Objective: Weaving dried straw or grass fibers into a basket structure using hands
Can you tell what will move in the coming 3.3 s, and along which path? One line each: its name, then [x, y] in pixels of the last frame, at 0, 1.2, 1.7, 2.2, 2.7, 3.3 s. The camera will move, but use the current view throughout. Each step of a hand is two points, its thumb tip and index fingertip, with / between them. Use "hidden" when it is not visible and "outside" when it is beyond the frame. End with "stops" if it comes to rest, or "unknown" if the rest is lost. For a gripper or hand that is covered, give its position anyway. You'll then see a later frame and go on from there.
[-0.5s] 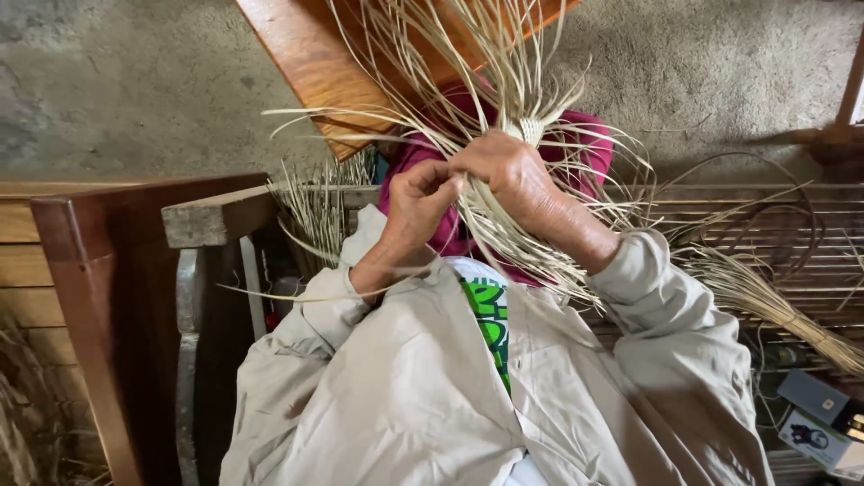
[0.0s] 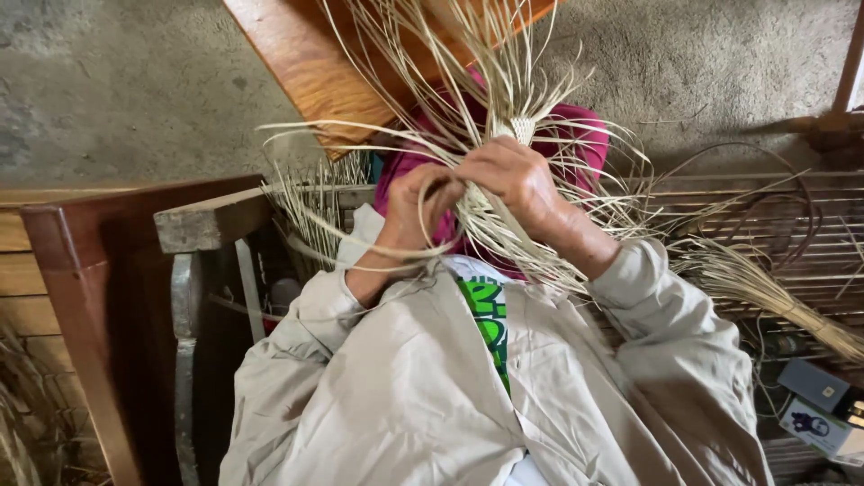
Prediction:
left hand: [470, 188]/[463, 183] [462, 192]/[455, 187] [460, 186]/[460, 186] [464, 189]/[464, 189] [461, 186]/[459, 185] [450, 186]/[450, 184]
right hand: [459, 182]/[449, 176] [453, 187]/[451, 181] [461, 197]/[456, 193] stops

